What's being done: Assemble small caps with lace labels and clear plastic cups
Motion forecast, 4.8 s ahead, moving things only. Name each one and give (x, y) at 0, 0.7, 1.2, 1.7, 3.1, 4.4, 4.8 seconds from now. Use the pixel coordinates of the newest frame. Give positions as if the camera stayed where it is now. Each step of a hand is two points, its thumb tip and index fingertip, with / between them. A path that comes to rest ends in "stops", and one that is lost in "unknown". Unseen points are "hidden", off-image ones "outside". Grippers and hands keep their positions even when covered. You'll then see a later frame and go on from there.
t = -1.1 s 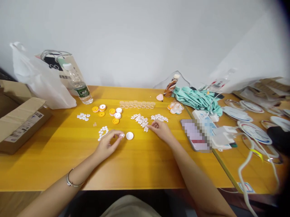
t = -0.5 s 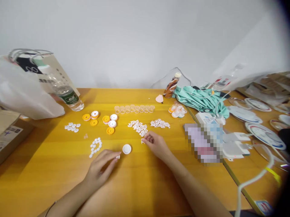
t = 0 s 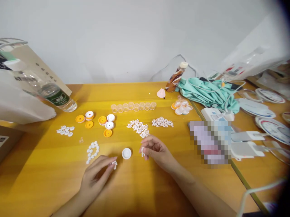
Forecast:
white lace label piece: (115, 164) (124, 162) (126, 161) (126, 159) (124, 171) stops
white lace label piece: (143, 151) (140, 149) (139, 155) (132, 157) (127, 171) stops
left hand: (112, 166)/(117, 158) (124, 162)/(127, 155) (125, 163)/(128, 155) (126, 163)/(127, 154) (124, 174)/(124, 164) (122, 174)/(126, 168) (123, 175)/(128, 169)
right hand: (144, 149)/(144, 145) (140, 149)/(138, 140) (139, 153)/(143, 152) (134, 160)/(135, 155) (127, 178)/(123, 171) (129, 172)/(129, 166) (128, 176)/(128, 167)

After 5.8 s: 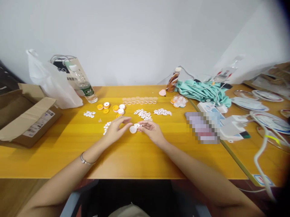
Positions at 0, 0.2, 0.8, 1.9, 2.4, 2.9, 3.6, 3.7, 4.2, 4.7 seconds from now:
white lace label piece: (137, 125) (138, 124) (138, 125) (139, 128) (138, 126) (137, 128) (136, 127) (136, 127) (135, 127) (130, 124)
white lace label piece: hidden hidden (137, 111) (131, 123) (132, 123) (134, 128) (135, 127) (135, 127) (134, 127) hidden
left hand: (132, 125)/(133, 120) (134, 118)/(136, 116) (136, 112)/(135, 114) (131, 124)/(131, 121) (131, 125)/(132, 120) (134, 131)/(137, 125) (135, 130)/(136, 125) (135, 129)/(135, 126) (136, 128)/(135, 127) (130, 125)/(133, 122)
right hand: (138, 128)/(138, 124) (139, 126)/(139, 123) (139, 127)/(139, 123) (141, 124)/(142, 124) (140, 126)/(140, 126) (138, 130)/(140, 128) (137, 129)/(139, 128) (137, 129)/(139, 128) (136, 129)/(138, 128) (133, 134)/(134, 125)

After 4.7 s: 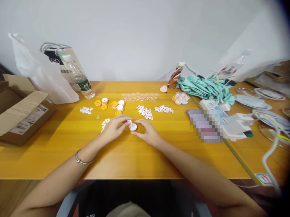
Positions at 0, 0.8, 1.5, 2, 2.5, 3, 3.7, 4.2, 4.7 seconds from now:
white and orange round cap: (133, 127) (134, 127) (135, 127) (136, 127) (136, 125) (137, 125) (140, 122) (138, 125) (138, 126)
white lace label piece: (130, 122) (133, 125) (134, 125) (136, 125) (136, 123) (136, 122) (139, 119) (136, 123) (137, 123)
small clear plastic cup: (124, 97) (124, 97) (124, 97) (124, 97) (124, 97) (124, 96) (129, 117) (134, 121) (135, 122)
left hand: (130, 123)/(133, 120) (132, 125)/(135, 123) (134, 126)/(135, 126) (134, 127)/(136, 124) (127, 103)/(127, 100) (125, 97)/(125, 94) (128, 117)/(125, 111) (134, 124)/(133, 118) (135, 125)/(134, 119)
right hand: (133, 133)/(133, 123) (134, 130)/(133, 124) (134, 129)/(132, 124) (133, 131)/(132, 124) (135, 129)/(135, 121) (136, 130)/(136, 121) (138, 127)/(139, 118) (137, 131)/(137, 120) (137, 131)/(137, 122)

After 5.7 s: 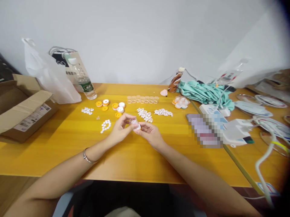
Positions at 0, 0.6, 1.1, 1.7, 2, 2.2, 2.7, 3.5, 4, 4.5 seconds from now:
left hand: (137, 124)/(135, 119) (133, 121)/(135, 118) (137, 123)/(134, 120) (136, 124)/(134, 119) (138, 126)/(130, 122) (133, 120)/(132, 121) (135, 123)/(132, 122) (135, 123)/(131, 123) (136, 123)/(132, 118) (135, 123)/(138, 115)

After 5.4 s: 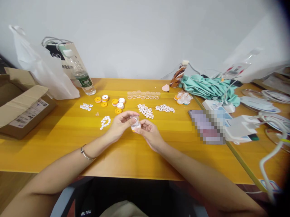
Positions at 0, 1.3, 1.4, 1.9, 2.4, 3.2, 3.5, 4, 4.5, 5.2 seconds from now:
left hand: (135, 119)/(137, 114) (133, 118)/(136, 111) (135, 121)/(135, 114) (136, 121)/(135, 117) (132, 120)/(130, 117) (136, 124)/(134, 120) (136, 124)/(135, 119) (136, 125)/(135, 118) (133, 122)/(136, 112) (133, 117)/(132, 111)

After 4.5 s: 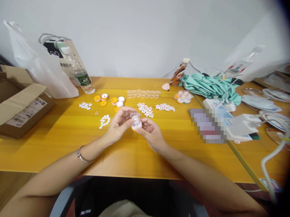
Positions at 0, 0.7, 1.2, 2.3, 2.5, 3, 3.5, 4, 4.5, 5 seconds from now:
left hand: (133, 120)/(135, 111) (133, 116)/(132, 109) (133, 114)/(137, 112) (134, 114)/(140, 116) (134, 116)/(140, 116) (136, 118)/(141, 121) (135, 122)/(140, 119) (136, 120)/(141, 113) (138, 123)/(140, 119) (138, 123)/(141, 120)
right hand: (135, 129)/(138, 123) (137, 126)/(138, 123) (137, 125)/(138, 122) (137, 125)/(138, 122) (137, 125)/(138, 123) (135, 126)/(137, 125) (136, 126)/(144, 118) (140, 120)/(135, 122) (138, 124)/(135, 124) (141, 122)/(135, 127)

